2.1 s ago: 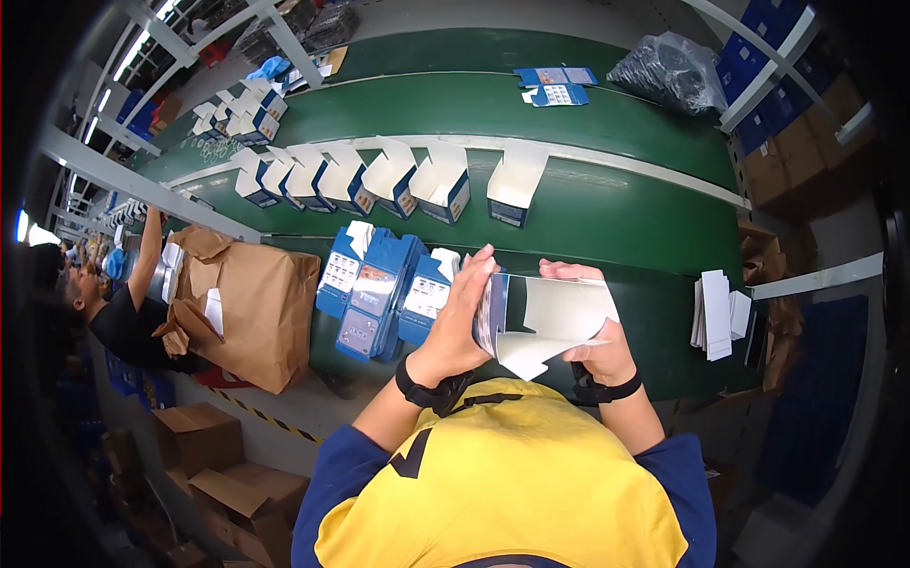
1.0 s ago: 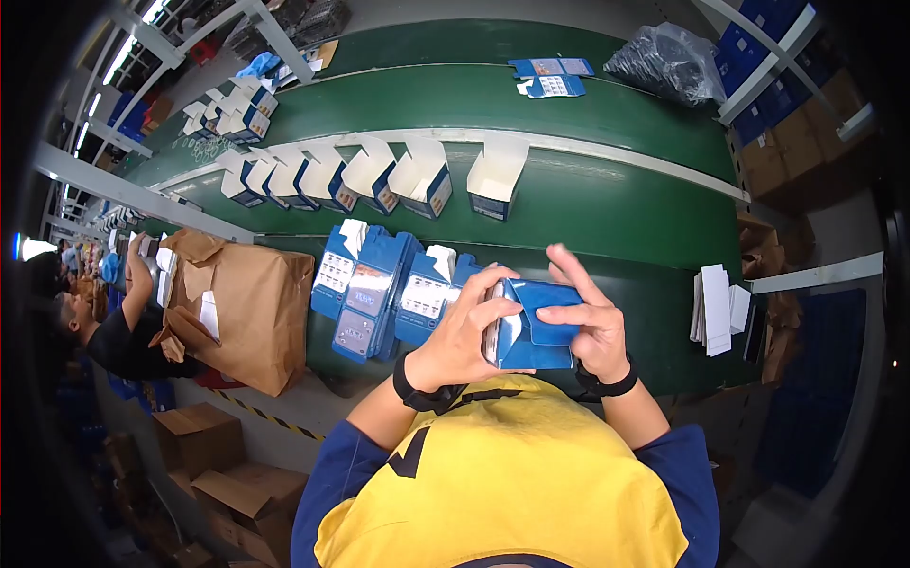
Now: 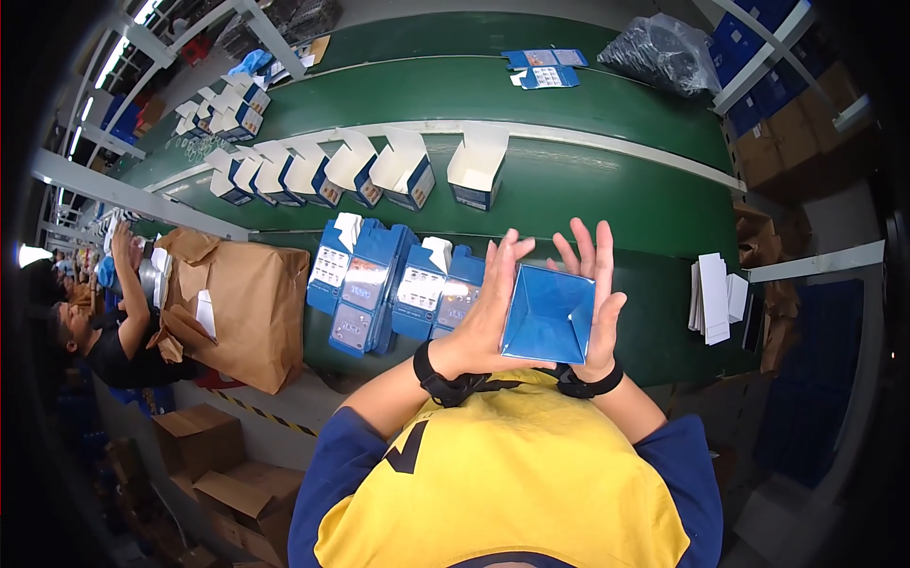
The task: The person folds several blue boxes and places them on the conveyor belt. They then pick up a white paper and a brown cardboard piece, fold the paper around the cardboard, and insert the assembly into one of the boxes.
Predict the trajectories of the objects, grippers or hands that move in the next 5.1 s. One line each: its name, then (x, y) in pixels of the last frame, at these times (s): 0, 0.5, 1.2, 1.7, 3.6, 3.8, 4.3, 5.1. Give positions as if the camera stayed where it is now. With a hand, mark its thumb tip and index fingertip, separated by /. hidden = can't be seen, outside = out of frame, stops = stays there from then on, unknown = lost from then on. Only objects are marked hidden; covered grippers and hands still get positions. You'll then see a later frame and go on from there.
blue printed carton: (547, 315) (555, 264) (528, 288) (623, 301) stops
white and brown cardboard insert: (714, 297) (714, 297) (713, 290) (688, 276) (670, 329) (659, 334) (651, 297) (665, 280)
left hand: (555, 360)/(528, 251) (523, 299)/(554, 292) (520, 330)/(531, 310) (673, 292)/(663, 272) (613, 322)/(628, 302) (610, 330)/(623, 310) (617, 307)/(622, 306) (600, 276)/(580, 244)
right hand: (619, 301)/(588, 223) (653, 283)/(651, 275) (696, 309)/(708, 300) (694, 301)/(690, 287) (667, 305)/(658, 286) (652, 312)/(641, 293) (643, 303)/(641, 279) (666, 293)/(670, 279)

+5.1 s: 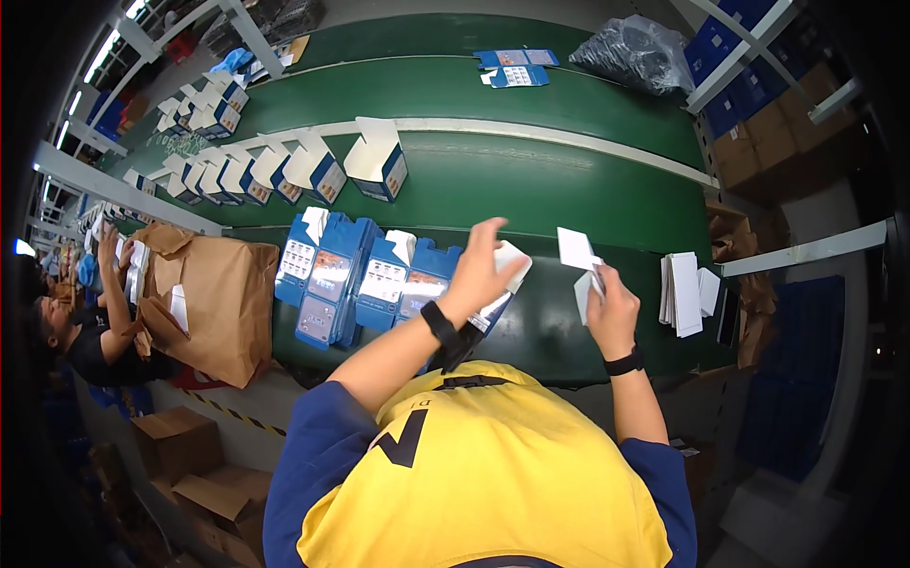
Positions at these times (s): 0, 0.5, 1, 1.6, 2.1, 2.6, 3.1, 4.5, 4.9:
blue printed carton: (492, 301) (490, 312) (524, 277) (527, 271) (540, 269) (546, 272) (552, 275) (532, 171) (529, 166)
white and brown cardboard insert: (583, 270) (621, 304) (551, 262) (549, 253) (553, 266) (542, 265) (545, 276) (533, 170) (529, 164)
blue printed carton: (405, 288) (405, 288) (405, 288) (405, 288) (405, 288) (405, 288) (405, 288) (405, 288) (475, 286)
left hand: (519, 266)/(499, 234) (477, 302)/(485, 280) (507, 306)/(501, 302) (514, 298)/(508, 294) (518, 300)/(515, 297) (522, 299)/(520, 294) (528, 306)/(527, 274) (442, 297)/(414, 257) (441, 304)/(419, 249)
right hand: (593, 285)/(596, 270) (604, 312)/(622, 284) (544, 277)/(558, 252) (559, 278)/(541, 250) (556, 288)/(536, 271) (545, 294)/(527, 274) (543, 283)/(535, 273) (549, 169)/(555, 168) (478, 302)/(489, 277)

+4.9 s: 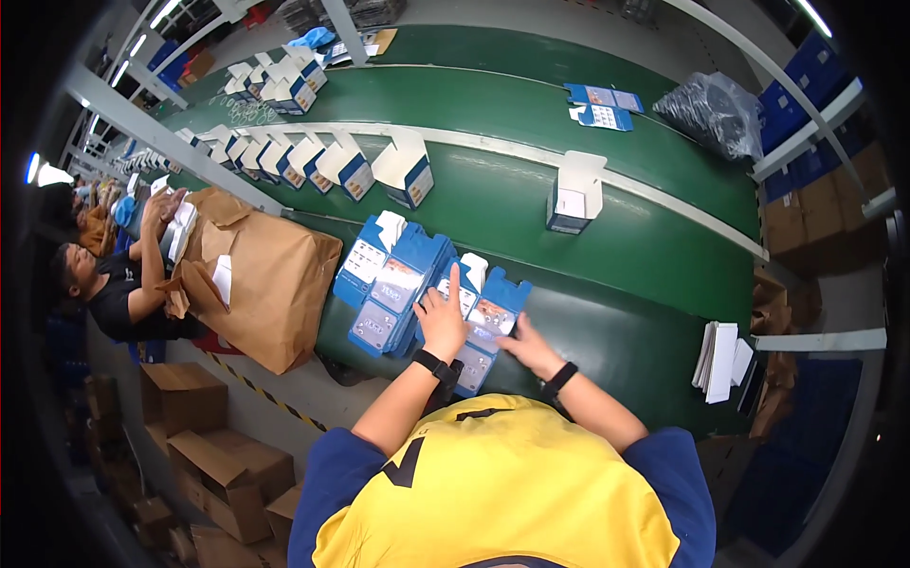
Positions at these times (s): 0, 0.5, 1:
blue printed carton: (479, 318) (482, 332) (680, 377)
left hand: (463, 326)/(450, 269) (462, 283)/(433, 260) (577, 386)/(573, 293)
right hand: (499, 332)/(516, 309) (497, 355)/(508, 323) (586, 368)/(619, 280)

